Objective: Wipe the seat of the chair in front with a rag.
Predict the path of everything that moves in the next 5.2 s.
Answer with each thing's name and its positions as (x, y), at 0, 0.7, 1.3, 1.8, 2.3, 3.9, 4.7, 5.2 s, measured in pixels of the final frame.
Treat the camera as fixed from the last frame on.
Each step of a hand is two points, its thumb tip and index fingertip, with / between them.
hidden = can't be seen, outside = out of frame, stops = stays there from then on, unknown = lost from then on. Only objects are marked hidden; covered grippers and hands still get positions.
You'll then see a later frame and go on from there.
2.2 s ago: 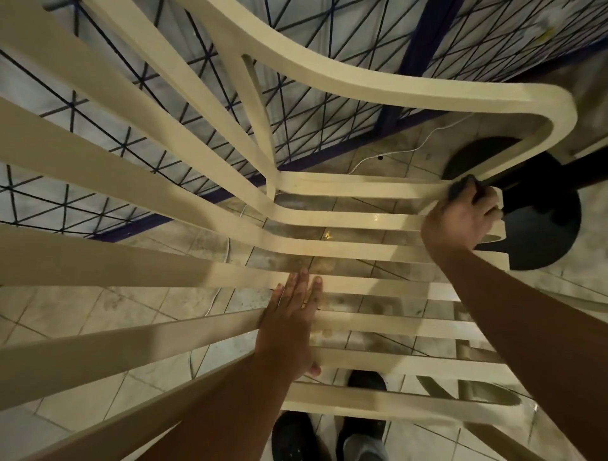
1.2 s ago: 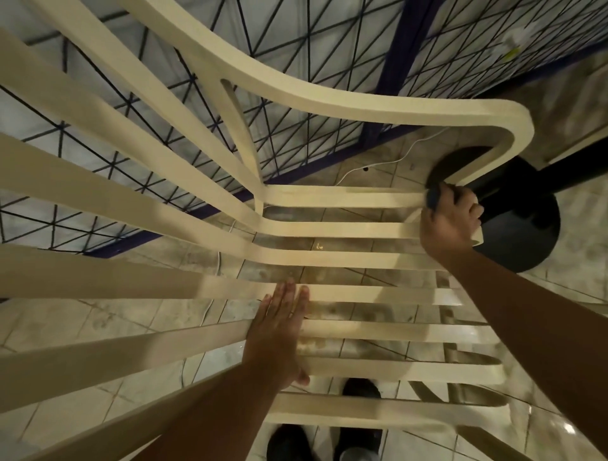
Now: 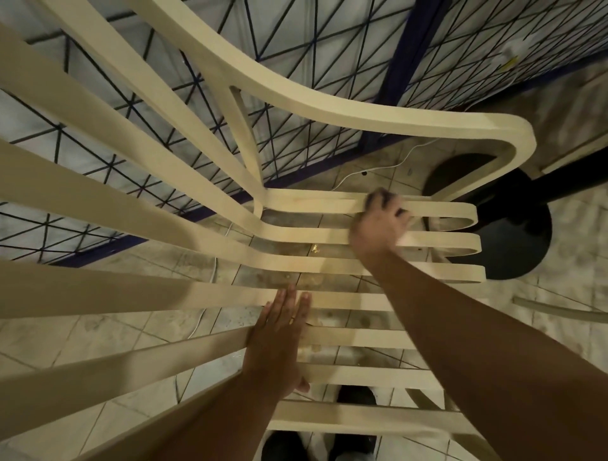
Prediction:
blue rag: (380, 200) (370, 234) (420, 417) hidden hidden (469, 203) (444, 311) (384, 249)
left hand: (318, 377)/(301, 287) (315, 376)/(301, 289) (332, 439)/(328, 420) unknown
right hand: (364, 214)/(381, 193) (377, 253)/(380, 222) (424, 412)/(415, 411) unknown

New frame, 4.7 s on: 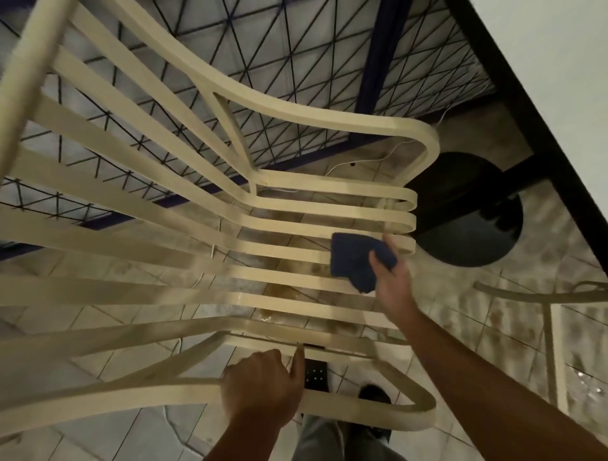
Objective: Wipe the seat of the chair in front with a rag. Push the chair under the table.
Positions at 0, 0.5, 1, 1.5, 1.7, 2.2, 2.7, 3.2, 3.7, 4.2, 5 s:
blue rag: (359, 259) (337, 219) (289, 293) outside outside outside stops
cream slatted armchair: (252, 261) (252, 261) (252, 261) (252, 261) (252, 261) (252, 261) (252, 261) (244, 274) (255, 278) (283, 269) (326, 245)
left hand: (306, 344)/(279, 374) (299, 349)/(276, 374) (296, 352)/(277, 370) (442, 358)/(443, 366) outside outside outside/(90, 445) outside outside outside (201, 425)/(212, 436)
right hand: (376, 245)/(376, 243) (317, 251)/(317, 220) (297, 300)/(293, 296) outside outside outside outside outside/(392, 448) (368, 453)/(374, 426) (458, 414)/(452, 398) (420, 427)/(416, 391)

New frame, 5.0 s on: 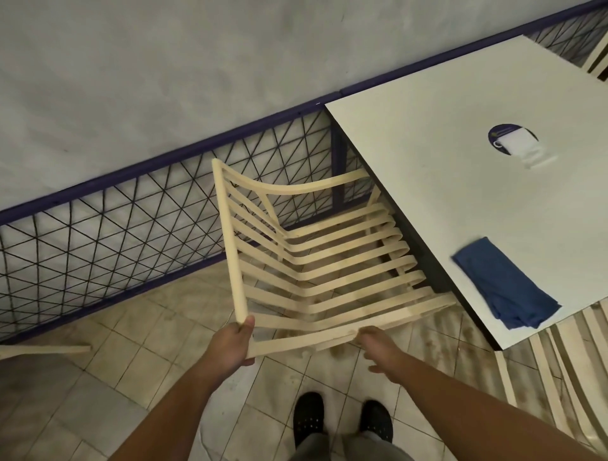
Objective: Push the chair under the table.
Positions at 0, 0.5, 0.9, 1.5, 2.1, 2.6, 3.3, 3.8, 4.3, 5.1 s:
cream slatted armchair: (312, 271) (318, 269) (323, 273) stops
cream slatted armchair: (570, 380) (570, 380) (570, 380) (570, 380) (570, 380) outside outside outside outside outside
left hand: (251, 315)/(253, 332) (268, 318)/(263, 328) (273, 340)/(266, 346) (348, 400)/(337, 418) outside outside outside outside outside outside
right hand: (351, 339)/(354, 330) (361, 326)/(357, 329) (397, 331)/(391, 330) (501, 405)/(493, 403) outside outside outside outside outside outside

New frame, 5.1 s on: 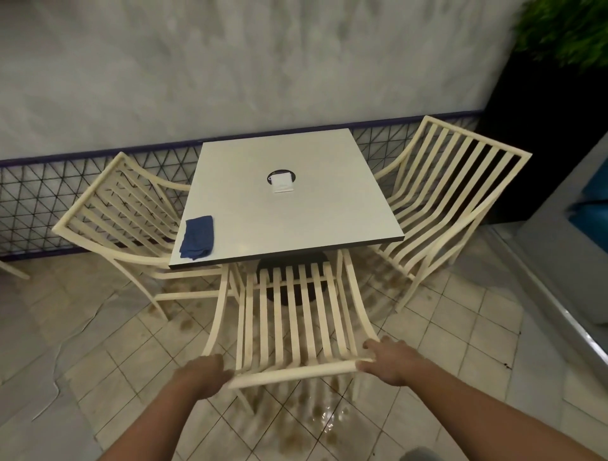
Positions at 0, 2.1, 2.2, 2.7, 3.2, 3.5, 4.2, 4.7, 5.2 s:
cream slatted armchair: (293, 337) (383, 238) stops
cream slatted armchair: (429, 207) (436, 194) (435, 195) (431, 194) (421, 199) (418, 197) (409, 191) stops
right hand: (359, 362)/(366, 347) (509, 159)/(502, 149) (513, 157)/(504, 151) (507, 166)/(496, 163) (492, 176)/(486, 177) (485, 179)/(482, 178) (467, 169)/(463, 167) (467, 170)/(461, 166) (469, 178)/(468, 171)

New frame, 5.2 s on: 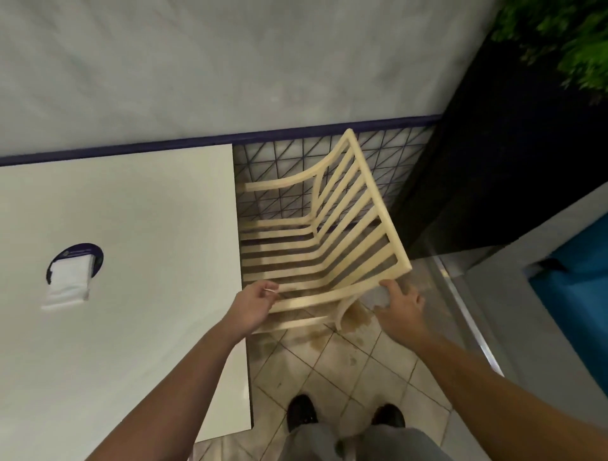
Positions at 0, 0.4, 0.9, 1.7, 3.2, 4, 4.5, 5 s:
cream slatted armchair: (202, 450) (202, 450) (202, 450) outside outside outside outside outside
left hand: (274, 291)/(280, 287) (252, 398)/(262, 385) outside outside outside outside outside outside
right hand: (377, 307)/(381, 282) (363, 394)/(356, 376) outside outside outside outside outside outside

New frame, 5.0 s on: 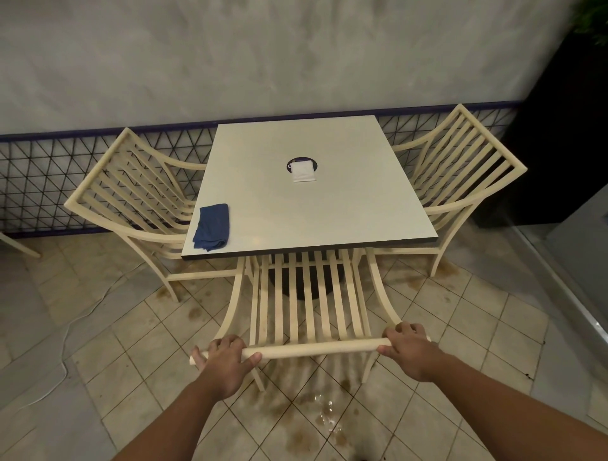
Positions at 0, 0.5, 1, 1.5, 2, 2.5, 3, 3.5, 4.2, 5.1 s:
cream slatted armchair: (160, 211) (160, 211) (160, 211) (160, 211) (160, 211) (160, 211) (160, 211) (152, 203) (165, 210) (175, 216)
cream slatted armchair: (306, 318) (307, 319) (307, 318) (311, 319) (320, 311) (320, 311) (320, 311) hidden hidden hidden
left hand: (256, 349)/(246, 354) (257, 350)/(248, 355) (259, 350)/(249, 353) (249, 350)/(244, 349) (121, 337)/(122, 329) (11, 321)/(20, 314) (20, 261)/(25, 259) (32, 194)/(34, 196) (50, 172)/(50, 176) (88, 183)/(85, 191)
right hand: (380, 345)/(385, 339) (381, 343)/(387, 337) (382, 341)/(389, 336) (340, 347)/(333, 334) (236, 331)/(234, 313) (123, 327)/(137, 307) (108, 267)/(118, 262) (100, 203)/(109, 205) (131, 200)/(136, 206) (181, 225)/(184, 229)

